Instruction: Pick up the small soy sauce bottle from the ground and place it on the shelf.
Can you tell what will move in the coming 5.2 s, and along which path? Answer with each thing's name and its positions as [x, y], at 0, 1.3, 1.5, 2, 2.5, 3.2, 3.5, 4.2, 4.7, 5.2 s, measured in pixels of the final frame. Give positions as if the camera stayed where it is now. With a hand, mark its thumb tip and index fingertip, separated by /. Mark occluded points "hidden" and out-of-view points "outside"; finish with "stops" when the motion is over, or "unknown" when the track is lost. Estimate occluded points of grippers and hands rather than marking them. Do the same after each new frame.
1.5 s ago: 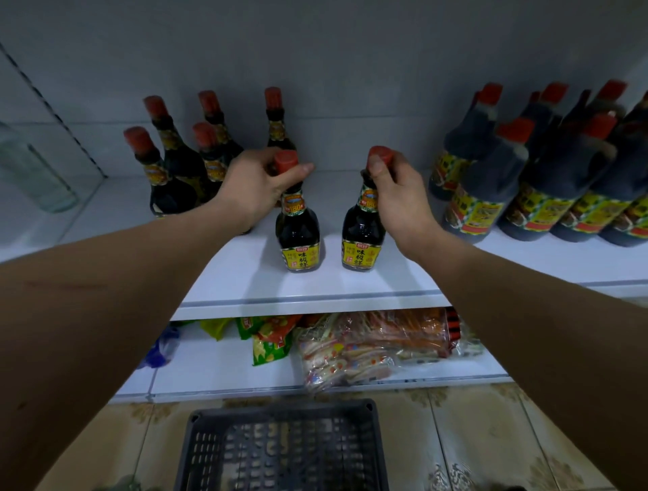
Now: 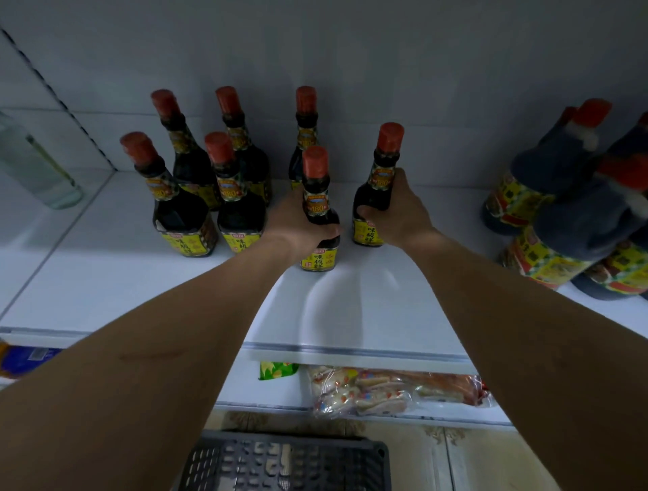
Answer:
small soy sauce bottle with yellow label: [318, 221] [316, 204] [316, 211] stops
small soy sauce bottle with yellow label: [376, 197] [392, 154] stops
small soy sauce bottle with yellow label: hidden hidden hidden outside outside outside outside outside [534, 397] [395, 240]
small soy sauce bottle with yellow label: hidden hidden hidden outside outside outside outside outside outside [468, 261]
left hand: [341, 227]/[321, 200] [346, 217]/[287, 198] [363, 274]/[333, 244] [565, 474]/[564, 440] outside outside outside [582, 476]/[562, 459] [630, 313]/[559, 288] [406, 164]/[377, 173]
right hand: [361, 208]/[378, 182] [404, 237]/[413, 216] [458, 309]/[458, 277] outside/[573, 478] outside outside outside outside outside [491, 204]/[491, 182]

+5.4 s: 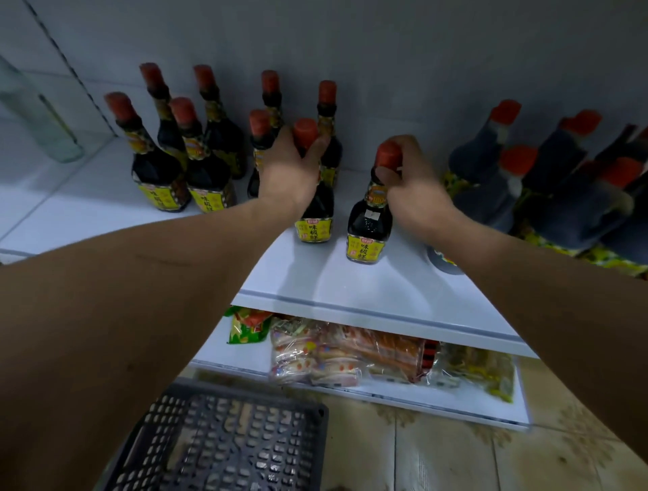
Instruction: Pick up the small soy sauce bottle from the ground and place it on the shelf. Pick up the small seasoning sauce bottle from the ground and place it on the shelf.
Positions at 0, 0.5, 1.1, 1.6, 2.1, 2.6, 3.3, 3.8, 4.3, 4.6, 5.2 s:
small soy sauce bottle with yellow label: [315, 197] [323, 200] [324, 188] [324, 186] [324, 185] [321, 186] [319, 190] [319, 190] [319, 190] [319, 190] hidden
small soy sauce bottle with yellow label: [371, 216] [366, 212] [376, 200] [377, 161] [376, 154] [378, 144] [381, 157] [381, 157] [381, 157] hidden hidden
left hand: [322, 133]/[308, 139] [342, 151]/[326, 149] [336, 181]/[320, 147] [336, 180]/[323, 152] [337, 182]/[320, 155] [336, 182]/[307, 162] unknown
right hand: [386, 171]/[382, 151] [367, 163]/[379, 153] [372, 185]/[386, 165] [374, 143]/[388, 129] [379, 160]/[394, 149] [352, 172]/[365, 154] unknown

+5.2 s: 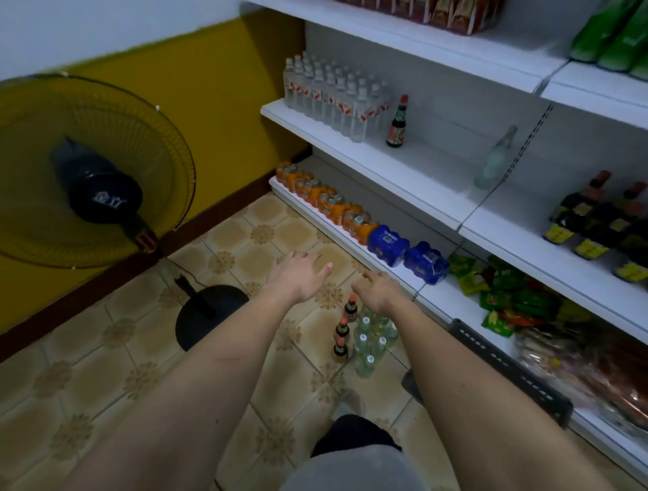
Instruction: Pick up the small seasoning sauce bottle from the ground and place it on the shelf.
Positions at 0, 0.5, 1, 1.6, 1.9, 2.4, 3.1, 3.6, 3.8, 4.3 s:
seasoning bottle with checkered orange label: [350, 310] [350, 310] [350, 310] [350, 308] [349, 308] [345, 272] [372, 151] [378, 141] stops
seasoning bottle with checkered orange label: [342, 331] [342, 331] [342, 331] [342, 327] [341, 328] [343, 295] [396, 163] [407, 142] stops
left hand: [331, 262]/[318, 253] [364, 202]/[357, 197] [355, 249]/[358, 250] [353, 302]/[358, 295] [352, 299]/[353, 297] [351, 258]/[344, 258] [384, 121]/[379, 125] [390, 120]/[386, 123] [391, 121]/[389, 122] [389, 134]/[389, 125]
right hand: [352, 282]/[364, 270] [375, 224]/[386, 225] [359, 286]/[367, 292] [341, 321]/[346, 316] [342, 318]/[344, 317] [344, 282]/[346, 280] [402, 131]/[406, 139] [411, 112]/[417, 122] [409, 116]/[415, 124] [402, 127]/[412, 128]

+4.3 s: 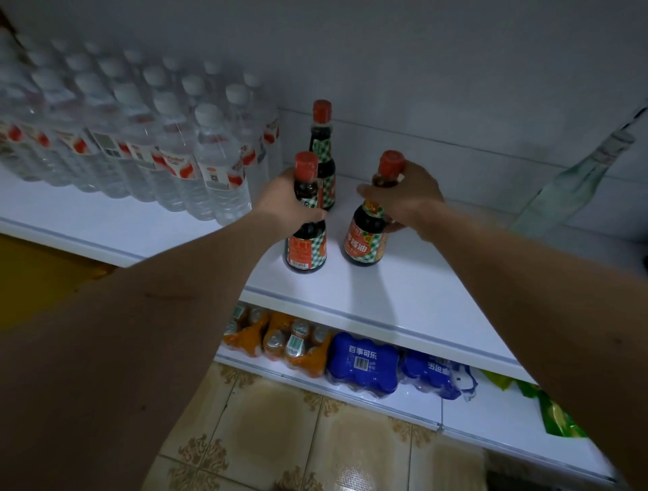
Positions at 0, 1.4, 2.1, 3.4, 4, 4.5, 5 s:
seasoning bottle with checkered orange label: [306, 225] [298, 205] [318, 200] stops
seasoning bottle with checkered orange label: [370, 221] [373, 182] hidden hidden hidden hidden [380, 172]
seasoning bottle with checkered orange label: outside outside outside outside outside [394, 427] [415, 293]
left hand: [329, 215]/[315, 185] [306, 212]/[272, 191] outside/[377, 466] outside outside [406, 463]/[404, 439] [430, 315]/[425, 298]
right hand: [358, 189]/[377, 181] [359, 199]/[389, 187] outside outside outside outside/[398, 435] [397, 361]/[426, 315]

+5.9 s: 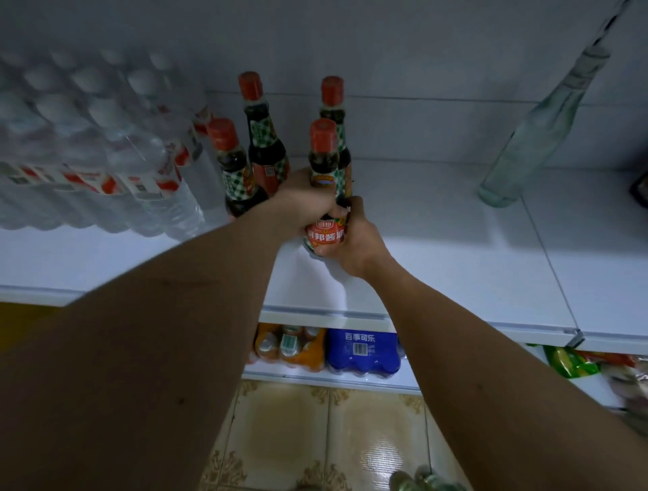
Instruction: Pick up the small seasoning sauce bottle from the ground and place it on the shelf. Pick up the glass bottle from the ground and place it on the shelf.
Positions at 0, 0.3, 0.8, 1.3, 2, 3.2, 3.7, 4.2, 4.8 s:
clear glass bottle with white cap: outside outside outside outside outside [489, 486] outside outside [626, 246]
left hand: [349, 207]/[333, 186] [349, 211]/[321, 180] [371, 280]/[356, 264] [484, 461]/[489, 471] outside [520, 472]/[517, 466] outside outside outside
right hand: [311, 246]/[332, 204] [314, 252]/[339, 216] [420, 283]/[427, 254] [560, 422]/[554, 400] outside outside outside outside outside

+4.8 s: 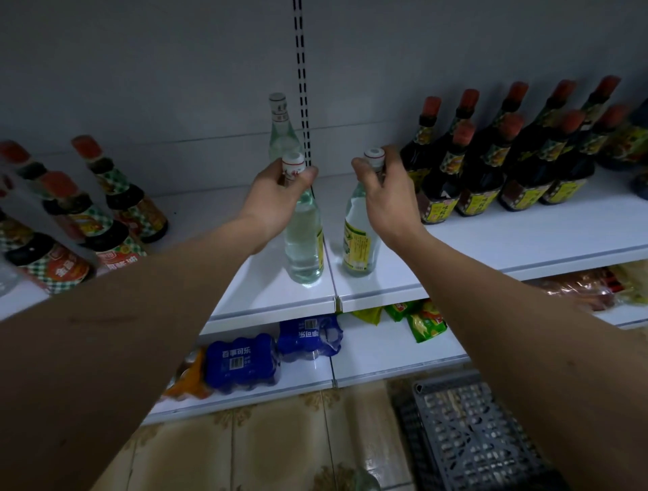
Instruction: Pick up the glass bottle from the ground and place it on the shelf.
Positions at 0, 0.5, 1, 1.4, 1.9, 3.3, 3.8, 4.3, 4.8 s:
clear glass bottle with white cap: [302, 228] [307, 221] [335, 171] [334, 156] [335, 154] [343, 196] hidden hidden hidden
clear glass bottle with white cap: [361, 221] [365, 217] [373, 170] [375, 154] [377, 148] [385, 193] hidden hidden hidden
left hand: [313, 168]/[308, 170] [334, 229]/[306, 190] [356, 179]/[330, 146] [355, 162]/[327, 129] [355, 158]/[328, 128] [344, 299]/[334, 292] [323, 477]/[328, 461] outside outside
right hand: [359, 159]/[366, 164] [344, 227]/[370, 195] [354, 182]/[385, 161] [358, 168]/[381, 147] [362, 160]/[387, 140] [361, 312]/[366, 293] [367, 453]/[373, 432] outside/[371, 470] outside/[363, 478]

